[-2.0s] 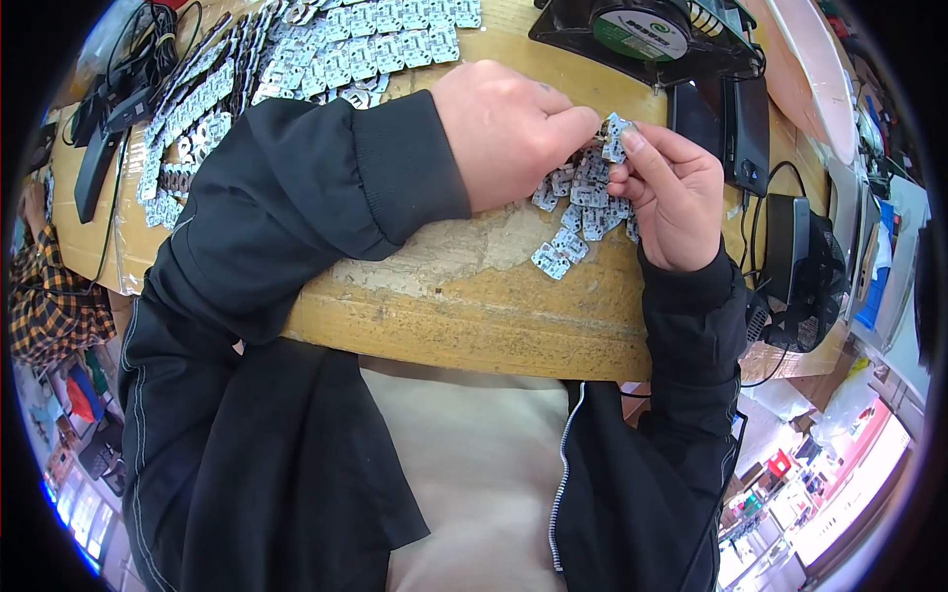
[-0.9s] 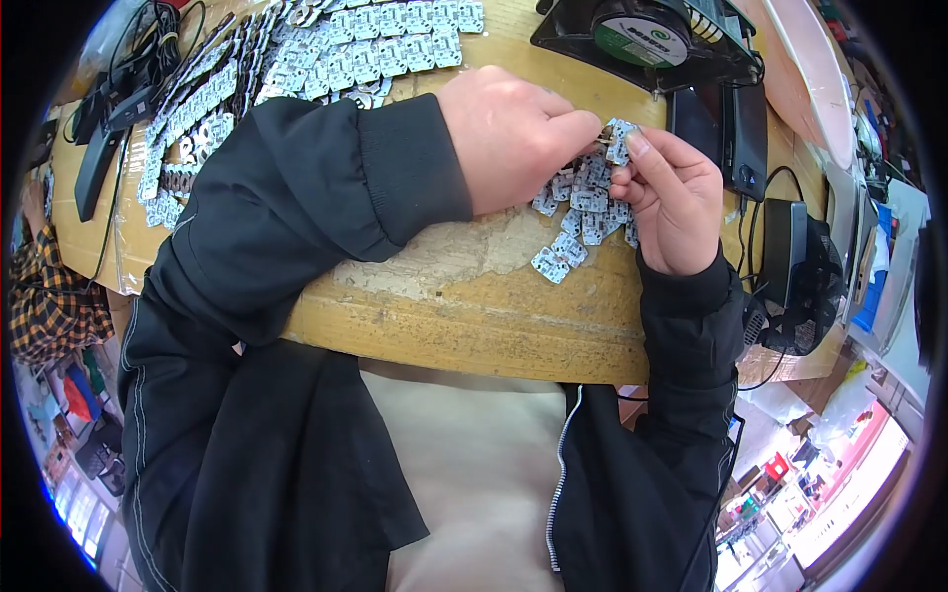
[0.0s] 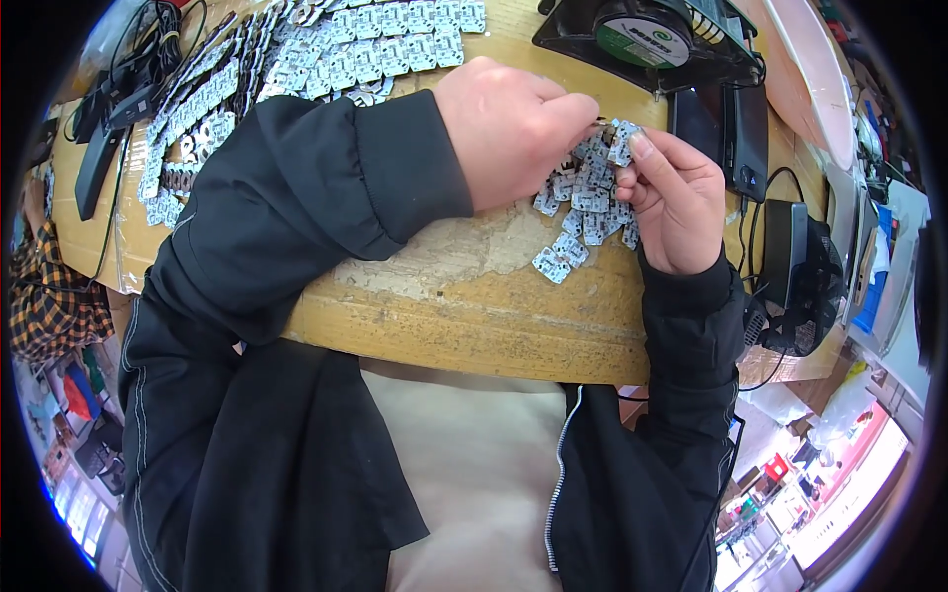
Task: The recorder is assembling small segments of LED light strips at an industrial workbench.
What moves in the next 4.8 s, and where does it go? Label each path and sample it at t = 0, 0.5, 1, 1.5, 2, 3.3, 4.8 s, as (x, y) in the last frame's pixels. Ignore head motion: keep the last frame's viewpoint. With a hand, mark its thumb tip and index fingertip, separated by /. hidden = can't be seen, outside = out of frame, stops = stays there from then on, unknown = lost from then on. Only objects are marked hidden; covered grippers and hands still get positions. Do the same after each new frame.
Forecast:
short strip of white LED circuit boards: hidden (598, 130) (601, 135) (594, 154) (592, 155) hidden hidden
silver coin cell battery: hidden hidden (629, 144) (612, 160) (624, 162) hidden hidden
left hand: (562, 138)/(569, 128) (575, 137)/(588, 121) (591, 148)/(606, 129) (579, 163)/(602, 137) (588, 165)/(603, 136) (560, 141)/(599, 127) (567, 140)/(599, 127)
right hand: (638, 141)/(617, 127) (657, 134)/(635, 117) (649, 151)/(638, 131) (630, 169)/(625, 143) (635, 170)/(630, 153) (637, 147)/(619, 133) (639, 145)/(621, 133)

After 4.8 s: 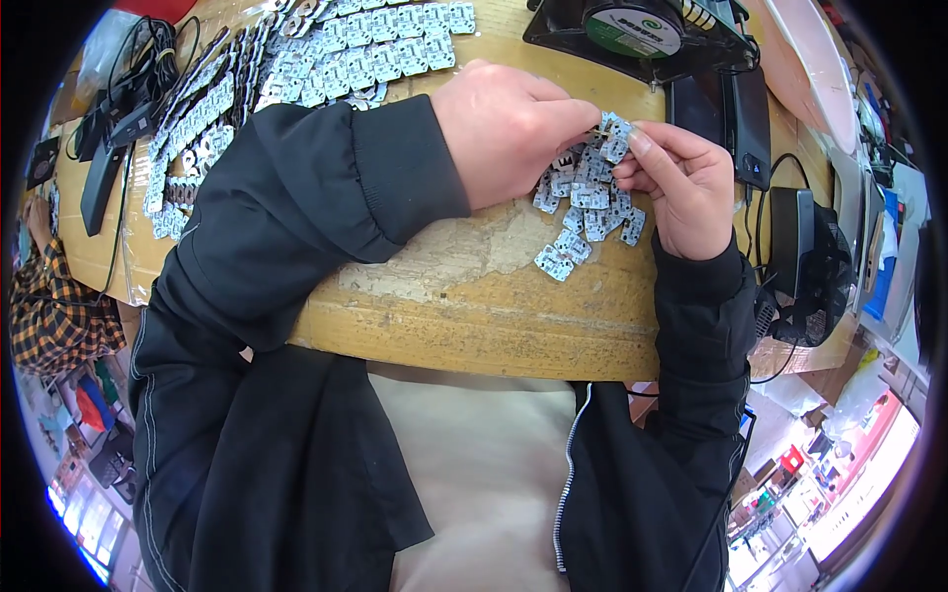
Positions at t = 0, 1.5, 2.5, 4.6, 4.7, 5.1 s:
short strip of white LED circuit boards: hidden hidden (588, 141) (601, 138) (600, 138) (589, 122)
left hand: (564, 137)/(595, 122) (550, 164)/(596, 157) (592, 152)/(604, 133) (591, 144)/(604, 134) (594, 147)/(608, 137) (594, 145)/(612, 125)
right hand: (637, 138)/(619, 127) (642, 134)/(626, 119) (651, 153)/(634, 133) (651, 150)/(632, 129) (651, 151)/(631, 130) (651, 143)/(630, 129)

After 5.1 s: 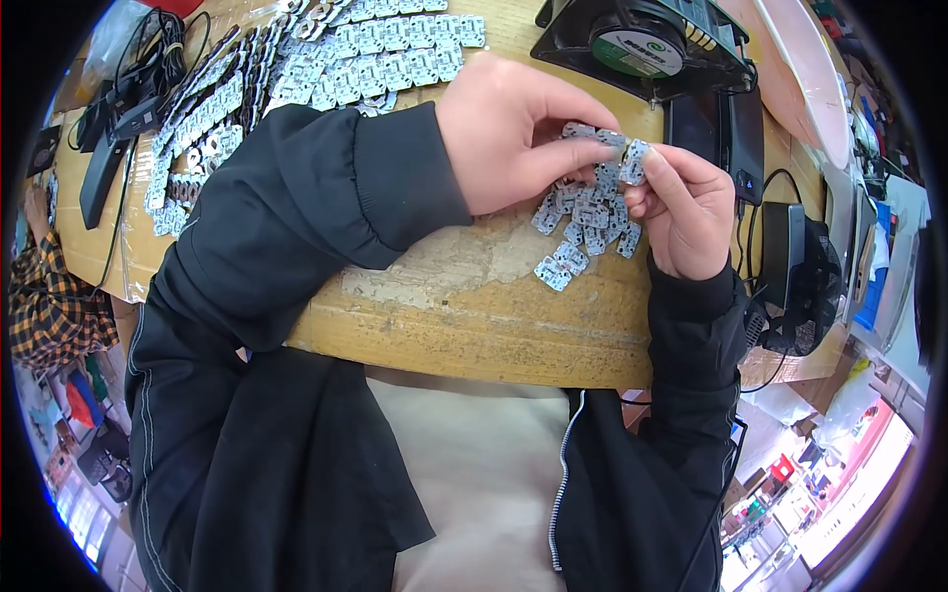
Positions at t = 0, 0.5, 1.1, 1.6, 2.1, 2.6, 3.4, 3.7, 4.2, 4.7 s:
small white LED circuit board: (634, 161) (619, 161) (617, 160) (614, 164) (617, 157) (612, 163) (618, 162) (620, 167) (637, 161) (624, 167)
left hand: (597, 161)/(615, 142) (584, 161)/(605, 146) (579, 158)/(605, 140) (567, 156)/(616, 139) (580, 154)/(619, 134) (579, 155)/(610, 136) (580, 161)/(625, 141) (587, 154)/(636, 145) (585, 151)/(624, 147) (584, 156)/(616, 156)
right hand: (650, 160)/(630, 145) (633, 158)/(614, 148) (631, 158)/(611, 148) (629, 159)/(609, 147) (633, 153)/(613, 141) (629, 158)/(612, 151) (636, 153)/(621, 141) (644, 155)/(628, 146) (662, 150)/(647, 140) (648, 159)/(636, 143)

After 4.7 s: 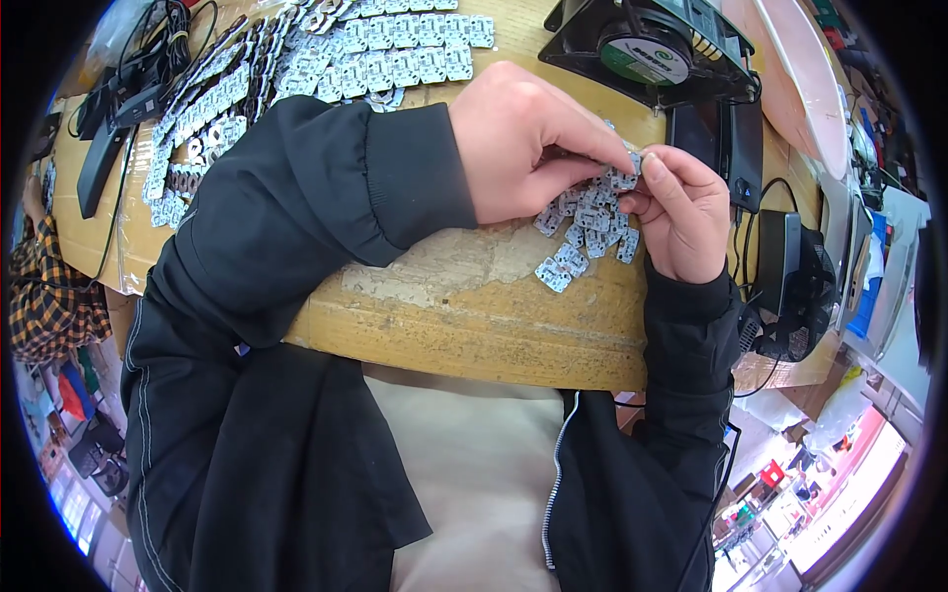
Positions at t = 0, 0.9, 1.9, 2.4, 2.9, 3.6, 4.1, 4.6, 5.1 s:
short strip of white LED circuit boards: hidden (588, 172) (579, 124) (559, 142) (555, 123) (582, 133) (596, 140) (604, 155) (595, 173)
small white LED circuit board: (627, 172) (637, 158) (646, 145) (626, 154) (615, 115) hidden hidden hidden hidden
left hand: (587, 160)/(620, 161) (582, 176)/(619, 172) (617, 148)/(629, 133) (608, 159)/(606, 161) (605, 121)/(600, 126) (595, 155)/(617, 116) (597, 160)/(606, 142) (580, 154)/(603, 144) (563, 160)/(597, 155)
right hand: (650, 165)/(638, 149) (655, 163)/(641, 152) (658, 162)/(648, 149) (641, 173)/(624, 155) (646, 174)/(634, 159) (662, 162)/(640, 164) (645, 165)/(644, 147) (646, 187)/(653, 168) (628, 194)/(632, 181)

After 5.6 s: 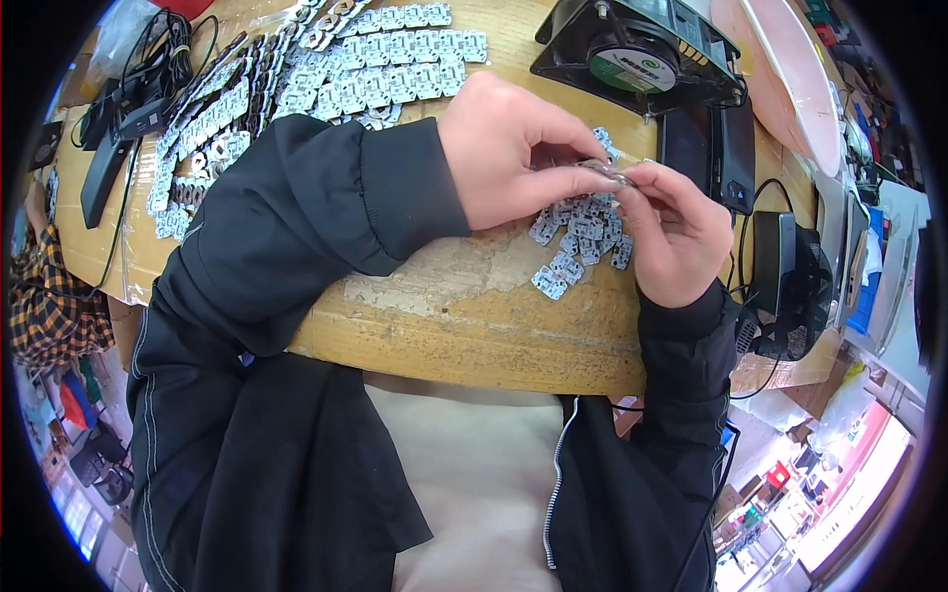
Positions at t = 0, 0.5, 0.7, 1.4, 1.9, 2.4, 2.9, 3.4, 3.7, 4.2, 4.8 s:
small white LED circuit board: hidden hidden hidden (618, 188) (608, 184) (607, 185) (607, 184) (608, 185) (607, 187) (629, 171) hidden
right hand: (625, 192)/(627, 171) (620, 194)/(621, 168) (628, 193)/(633, 167) (635, 187)/(625, 165) (626, 181)/(614, 161) (622, 182)/(612, 164) (626, 181)/(616, 161) (626, 182)/(614, 162) (624, 183)/(614, 165) (644, 174)/(635, 154) (645, 190)/(642, 165)

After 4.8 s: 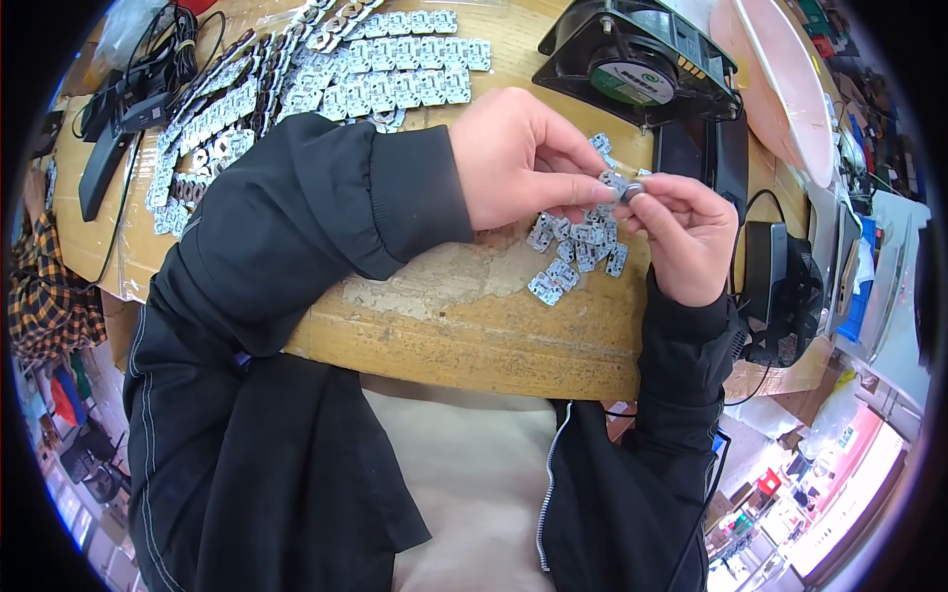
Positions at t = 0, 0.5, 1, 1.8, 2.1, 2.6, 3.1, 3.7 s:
short strip of white LED circuit boards: (612, 185) (596, 201) (608, 207) (601, 182) (602, 181) (604, 182) (614, 185) (615, 185)
silver coin cell battery: (633, 192) (598, 203) (621, 201) hidden hidden hidden hidden hidden
left hand: (595, 195)/(605, 186) (580, 207)/(582, 199) (601, 198)/(608, 207) (592, 163)/(598, 179) (591, 162)/(598, 177) (589, 160)/(603, 173) (600, 184)/(611, 175) (592, 186)/(602, 174)
right hand: (640, 199)/(639, 175) (610, 214)/(605, 198) (621, 215)/(623, 191) (618, 187)/(608, 167) (618, 186)/(611, 163) (621, 191)/(621, 164) (630, 194)/(631, 167) (620, 199)/(614, 190)

